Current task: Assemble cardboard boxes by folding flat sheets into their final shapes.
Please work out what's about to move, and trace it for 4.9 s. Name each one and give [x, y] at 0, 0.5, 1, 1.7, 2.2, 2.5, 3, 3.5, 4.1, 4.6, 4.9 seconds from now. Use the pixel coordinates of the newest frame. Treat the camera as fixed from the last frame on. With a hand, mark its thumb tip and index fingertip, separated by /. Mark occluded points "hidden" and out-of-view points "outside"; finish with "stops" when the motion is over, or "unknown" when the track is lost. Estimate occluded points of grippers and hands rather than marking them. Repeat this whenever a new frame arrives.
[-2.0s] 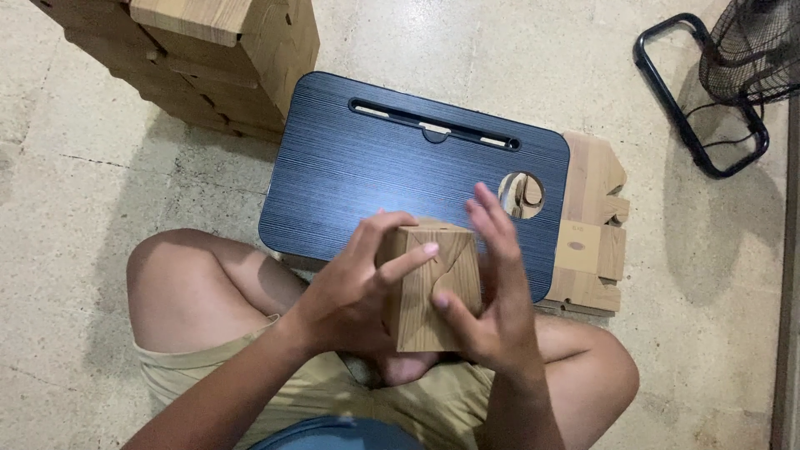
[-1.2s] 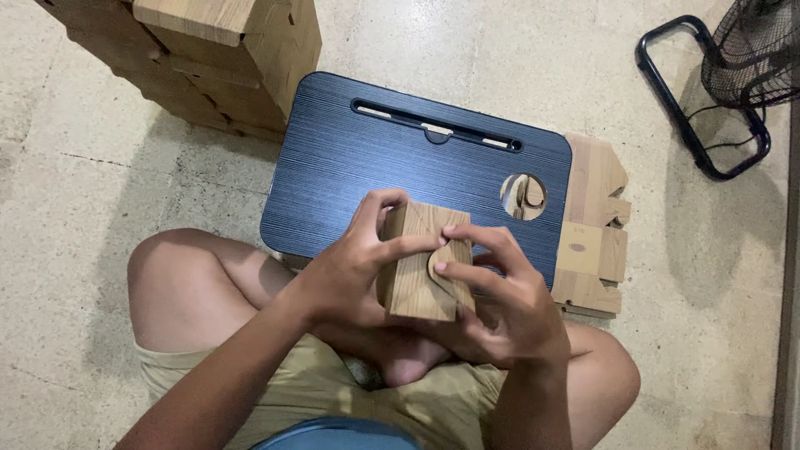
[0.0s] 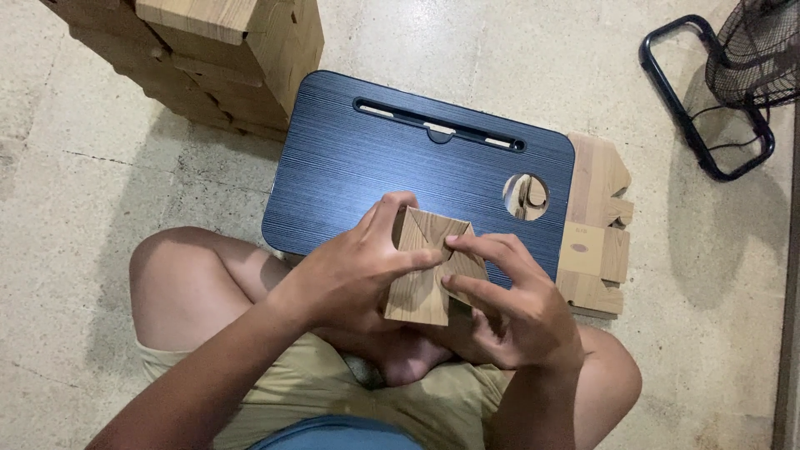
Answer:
wood-grain cardboard box: [432, 266] [431, 272] [429, 260] [422, 253] [407, 243] [404, 237] [378, 224] [311, 140] outside outside outside
left hand: [422, 322]/[442, 257] [427, 340]/[416, 241] [421, 336]/[413, 211] [416, 293]/[415, 197] [374, 183]/[421, 202] [362, 178]/[410, 203] [298, 224]/[334, 181] [203, 268]/[219, 160] [240, 226]/[261, 180] [265, 225]/[278, 186] [354, 260]/[345, 228]
right hand: [469, 300]/[448, 284] [470, 303]/[443, 281] [540, 345]/[483, 247] [494, 268]/[462, 184] [449, 306]/[433, 213] [447, 286]/[430, 205] [418, 301]/[432, 193] [318, 224]/[343, 126] [234, 2]/outside [234, 24]/outside [468, 161]/[498, 103]

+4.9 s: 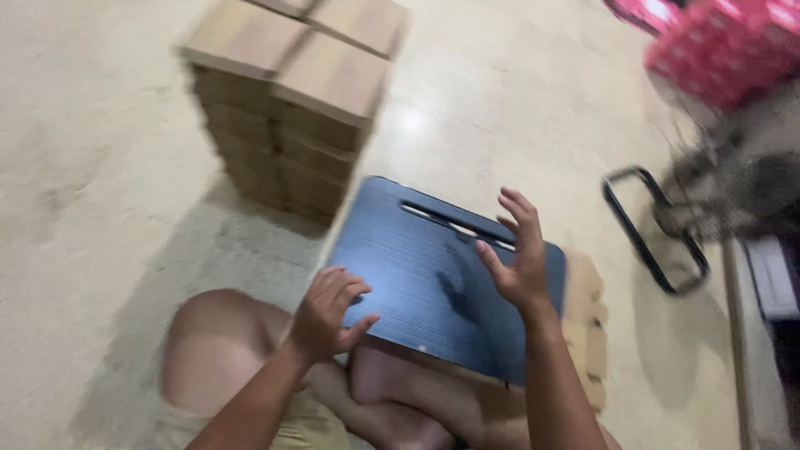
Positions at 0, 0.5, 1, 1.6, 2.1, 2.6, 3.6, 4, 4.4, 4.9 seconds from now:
flat die-cut cardboard sheet: [584, 328] [584, 328] [584, 328] [567, 289] [568, 290] [564, 291] [463, 264] [464, 259] [468, 259] [447, 261]
left hand: [381, 319]/[371, 290] [462, 325]/[465, 311] [471, 302]/[476, 291] [471, 310]/[473, 300] [471, 302]/[474, 293] [471, 301]/[474, 294] [444, 282]/[440, 267] [440, 302]/[436, 263] [433, 300]/[441, 261] [434, 300]/[442, 259]
right hand: [479, 237]/[502, 195] [564, 314]/[594, 301] [551, 313]/[579, 294] [550, 312]/[573, 293] [551, 313]/[578, 294] [579, 305]/[601, 304] [410, 332]/[419, 323] [481, 289]/[519, 264] [499, 287]/[525, 249] [430, 310]/[454, 268]

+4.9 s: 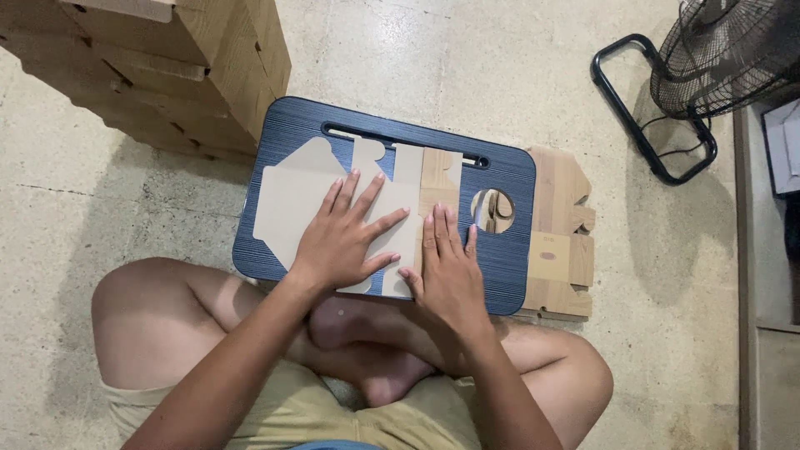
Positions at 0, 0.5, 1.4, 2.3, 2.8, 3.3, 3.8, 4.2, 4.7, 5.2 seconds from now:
flat die-cut cardboard sheet: [381, 220] [383, 221] [432, 217] [385, 218] [382, 219] [381, 221] [404, 231] [405, 229] [406, 228] [425, 227]
left hand: [398, 257]/[407, 209] [394, 247]/[399, 202] [326, 216]/[327, 189] [351, 226]/[334, 191] [348, 222]/[331, 193] [350, 219]/[337, 189] [345, 233]/[322, 197] [338, 230]/[289, 185] [318, 204]/[304, 200] [422, 281]/[396, 235]
right hand: [397, 267]/[426, 218] [445, 269]/[461, 206] [523, 256]/[561, 230] [372, 276]/[400, 226] [358, 287]/[406, 219] [401, 283]/[417, 219] [498, 283]/[489, 251] [423, 260]/[430, 218] [414, 255]/[428, 212] [459, 249]/[455, 203]

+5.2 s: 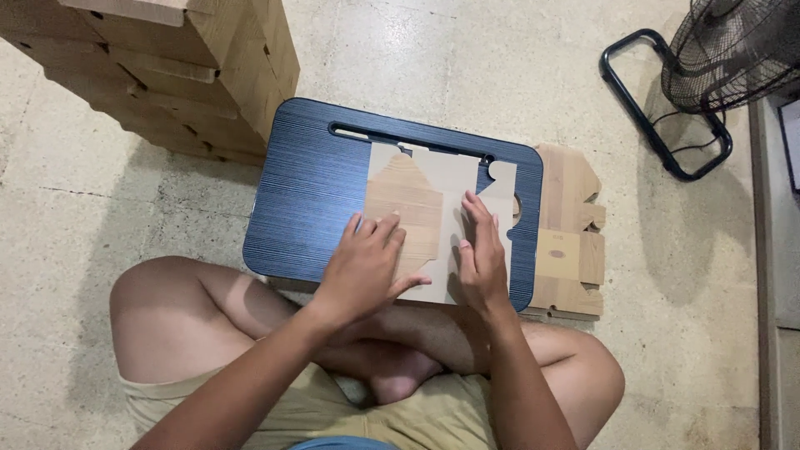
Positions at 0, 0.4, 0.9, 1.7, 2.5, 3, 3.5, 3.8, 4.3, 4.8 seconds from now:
flat die-cut cardboard sheet: [431, 225] [431, 226] [404, 221] [404, 222] [405, 226] [404, 222] [403, 219] [403, 219] [399, 218] [399, 225]
left hand: [428, 278]/[402, 232] [414, 275]/[403, 216] [365, 252]/[382, 225] [419, 249]/[432, 214] [389, 237]/[404, 212] [381, 241]/[392, 213] [382, 239]/[392, 213] [377, 237]/[391, 212] [341, 224]/[348, 209] [337, 219]/[348, 205]
right hand: [465, 246]/[462, 201] [465, 245]/[460, 201] [460, 246]/[454, 204] [504, 280]/[493, 258] [473, 269]/[492, 224] [425, 312]/[414, 265] [432, 256]/[446, 213] [433, 255]/[450, 213] [369, 330]/[380, 274] [371, 278]/[361, 258]

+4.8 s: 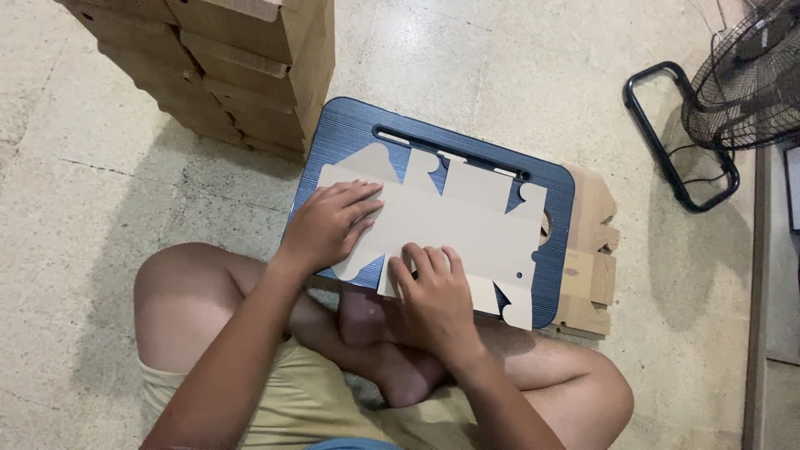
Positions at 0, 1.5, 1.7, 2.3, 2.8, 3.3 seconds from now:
left hand: [372, 220]/[383, 207] [327, 194]/[341, 180] [327, 197]/[339, 180] [334, 198]/[342, 183] [342, 209]/[335, 203] [342, 210]/[337, 197]
right hand: [400, 282]/[394, 261] [336, 292]/[327, 244] [355, 263]/[344, 233] [356, 246]/[370, 198] [360, 219]/[372, 139] [351, 223]/[358, 191]

